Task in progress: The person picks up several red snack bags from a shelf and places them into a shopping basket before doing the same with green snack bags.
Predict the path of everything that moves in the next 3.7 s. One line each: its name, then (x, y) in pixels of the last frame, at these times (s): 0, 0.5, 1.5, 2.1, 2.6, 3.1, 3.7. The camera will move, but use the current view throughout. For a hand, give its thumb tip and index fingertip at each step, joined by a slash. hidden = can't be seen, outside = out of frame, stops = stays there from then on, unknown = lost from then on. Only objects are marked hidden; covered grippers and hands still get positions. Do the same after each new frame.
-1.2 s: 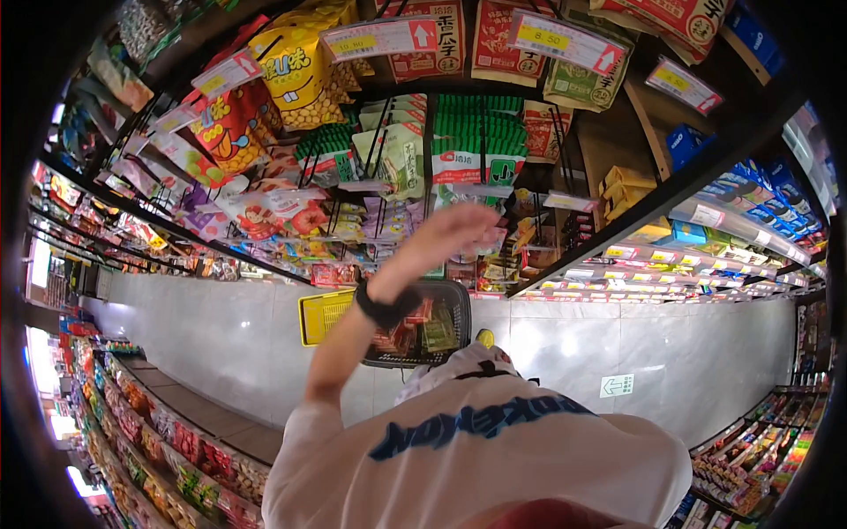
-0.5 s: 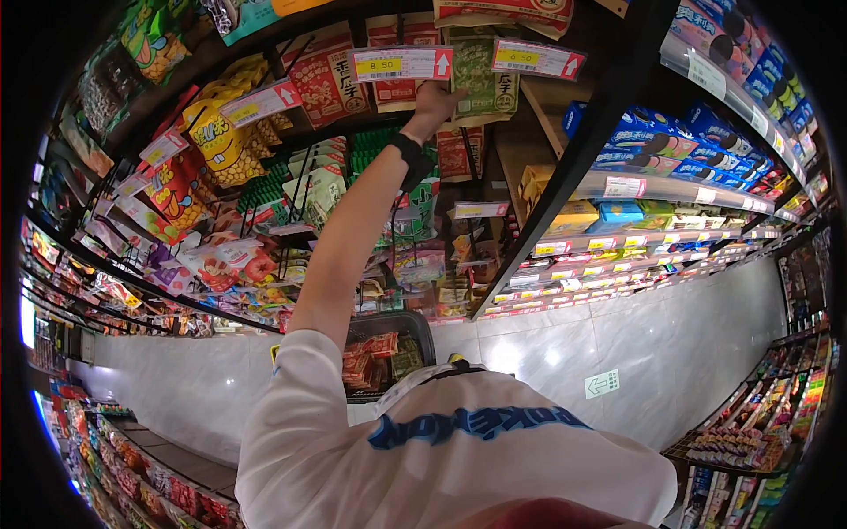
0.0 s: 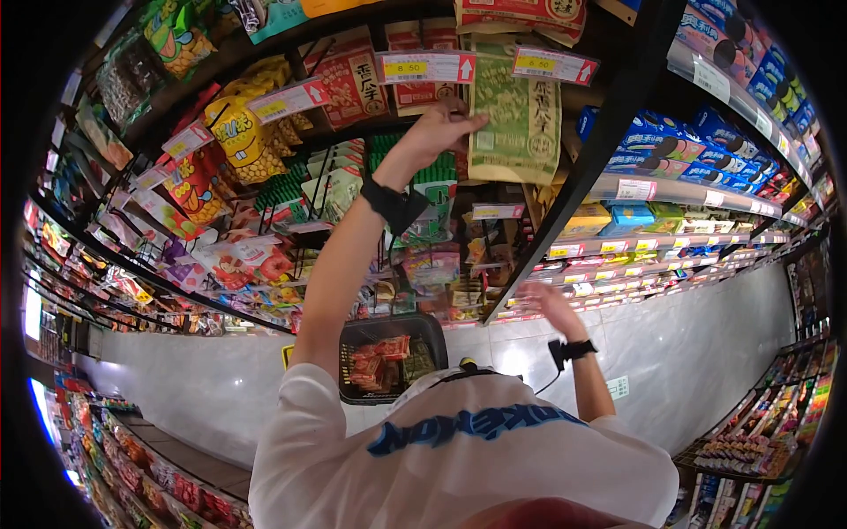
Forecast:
green sunflower seed bag: (515, 112) (515, 137) (397, 356) (408, 362) (402, 360) hidden hidden
left hand: (483, 117)/(472, 112) (482, 158)/(473, 151) (397, 374)/(401, 374) (408, 375)/(407, 375) (410, 386)/(409, 384) (398, 344)/(408, 333) (476, 97)/(470, 92)
right hand: (534, 293)/(524, 291) (550, 201)/(537, 190) (424, 359)/(429, 364) (423, 366)/(428, 370) (423, 369)/(424, 372) (410, 312)/(408, 317) (500, 98)/(511, 98)

